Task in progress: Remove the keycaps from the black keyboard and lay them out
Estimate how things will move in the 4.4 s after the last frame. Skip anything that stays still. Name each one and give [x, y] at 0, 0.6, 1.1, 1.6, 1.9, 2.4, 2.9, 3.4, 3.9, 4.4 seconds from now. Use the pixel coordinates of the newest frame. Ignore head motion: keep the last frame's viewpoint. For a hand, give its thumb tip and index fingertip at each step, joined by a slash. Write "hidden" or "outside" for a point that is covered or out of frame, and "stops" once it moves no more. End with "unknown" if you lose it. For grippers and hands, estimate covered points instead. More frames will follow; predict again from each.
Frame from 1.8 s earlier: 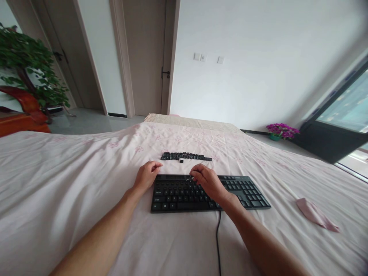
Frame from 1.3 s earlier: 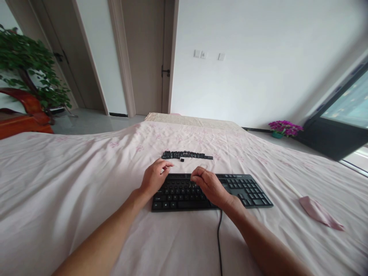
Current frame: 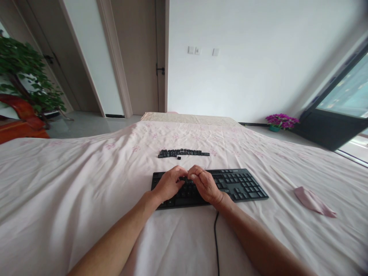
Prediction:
wire keycap puller: [190, 179] [189, 179] [192, 181] [184, 187] [182, 197] [184, 191] stops
black keycap: hidden hidden hidden [179, 171] [178, 168] [165, 163] stops
left hand: [182, 182]/[191, 179] [185, 183]/[191, 182] [192, 181]/[191, 184] [179, 173]/[180, 162] [176, 170]/[175, 158] [164, 163]/[161, 152] stops
right hand: [192, 174]/[190, 180] [189, 175]/[189, 181] [194, 177]/[190, 182] [183, 183]/[184, 185] [186, 191]/[180, 186] [182, 159]/[179, 158] [181, 156]/[178, 155] stops

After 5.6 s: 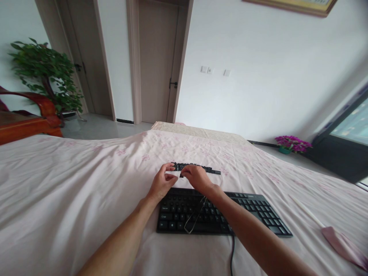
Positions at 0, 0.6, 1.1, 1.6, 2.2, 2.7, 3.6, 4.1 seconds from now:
wire keycap puller: [195, 214] [195, 214] [195, 214] [195, 214] [220, 199] [215, 196] [217, 202] [217, 203]
black keycap: [182, 176] [192, 169] [194, 170] hidden hidden hidden hidden hidden
left hand: [178, 178]/[174, 165] [174, 177]/[173, 166] [174, 177]/[173, 166] [174, 177]/[172, 168] [173, 179]/[173, 175] [197, 193]/[202, 193] [209, 207]/[207, 207] [206, 203]/[210, 202]
right hand: [184, 173]/[182, 174] [194, 168]/[192, 169] [196, 168]/[193, 168] [210, 210]/[194, 209] [222, 197]/[219, 197] [211, 199]/[209, 201] [216, 205]/[212, 207] [215, 205]/[211, 204]

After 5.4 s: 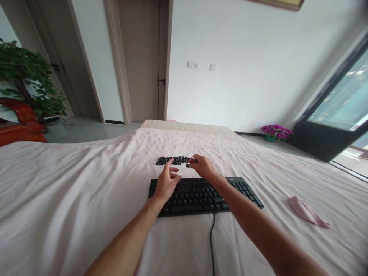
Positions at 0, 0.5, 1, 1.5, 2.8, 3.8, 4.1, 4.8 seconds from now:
wire keycap puller: [190, 159] hidden hidden hidden [204, 177] [204, 182] stops
left hand: [181, 176]/[174, 159] [178, 175]/[175, 161] [178, 175]/[175, 161] [178, 175]/[176, 162] [178, 174]/[181, 171] [190, 190]/[194, 189] [190, 190]/[195, 189] [194, 193]/[196, 189]
right hand: [191, 165]/[190, 163] [188, 162]/[187, 161] [186, 162]/[184, 161] [186, 162]/[184, 160] [197, 182]/[195, 185] stops

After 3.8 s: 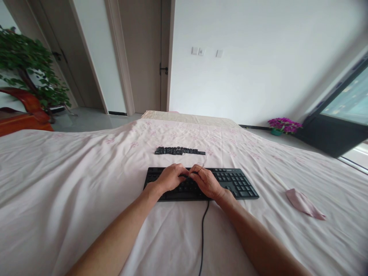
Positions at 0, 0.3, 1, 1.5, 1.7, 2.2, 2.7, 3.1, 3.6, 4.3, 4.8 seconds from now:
wire keycap puller: [198, 170] [198, 170] [198, 171] [198, 171] [197, 172] [190, 169] [196, 158] hidden hidden hidden [205, 173]
black keycap: hidden hidden hidden hidden [191, 174] [188, 171] [190, 161] [186, 153] stops
left hand: [185, 178]/[190, 178] [185, 178]/[190, 177] [189, 181]/[191, 177] [193, 176]/[194, 177] [189, 176]/[192, 175] [186, 175]/[189, 158] [183, 171]/[187, 160] [183, 173]/[189, 172] [183, 173]/[189, 172] [184, 174]/[190, 172] [191, 175]/[190, 168]
right hand: [192, 173]/[189, 176] [192, 173]/[190, 176] [192, 172]/[190, 175] [197, 170]/[193, 173] [195, 170]/[191, 173] [193, 170]/[190, 169] [193, 160]/[193, 161] [189, 152]/[188, 152] [187, 152]/[186, 152] [206, 165]/[203, 165] [212, 172]/[208, 170]

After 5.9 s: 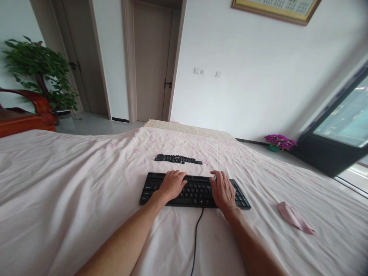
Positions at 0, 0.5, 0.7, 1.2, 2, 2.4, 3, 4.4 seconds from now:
wire keycap puller: [214, 178] [207, 176] [202, 178] [198, 177] [196, 180] [198, 180] [192, 177] hidden
black keycap: hidden hidden hidden hidden hidden hidden [188, 176] [187, 162]
left hand: [186, 182]/[188, 175] [186, 180]/[191, 178] [186, 182]/[191, 182] [190, 185]/[192, 183] [195, 185]/[193, 184] [195, 184]/[195, 183] [189, 181]/[191, 168] [151, 163]/[154, 161]
right hand: [213, 177]/[212, 174] [201, 176]/[199, 176] [197, 179]/[194, 179] [194, 180]/[192, 182] [196, 180]/[194, 182] [198, 180]/[195, 181] [197, 179]/[193, 176] [188, 161]/[188, 161]

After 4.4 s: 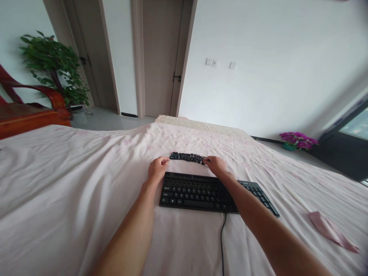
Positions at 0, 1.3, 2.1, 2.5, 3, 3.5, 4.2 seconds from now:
wire keycap puller: hidden [212, 228] [228, 209] [236, 205] [236, 202] stops
right hand: [205, 161]/[204, 161] [200, 218]/[193, 215] [217, 206]/[211, 205] [223, 199]/[218, 201] [225, 197]/[220, 199] [225, 196]/[220, 198] [222, 197]/[218, 199]

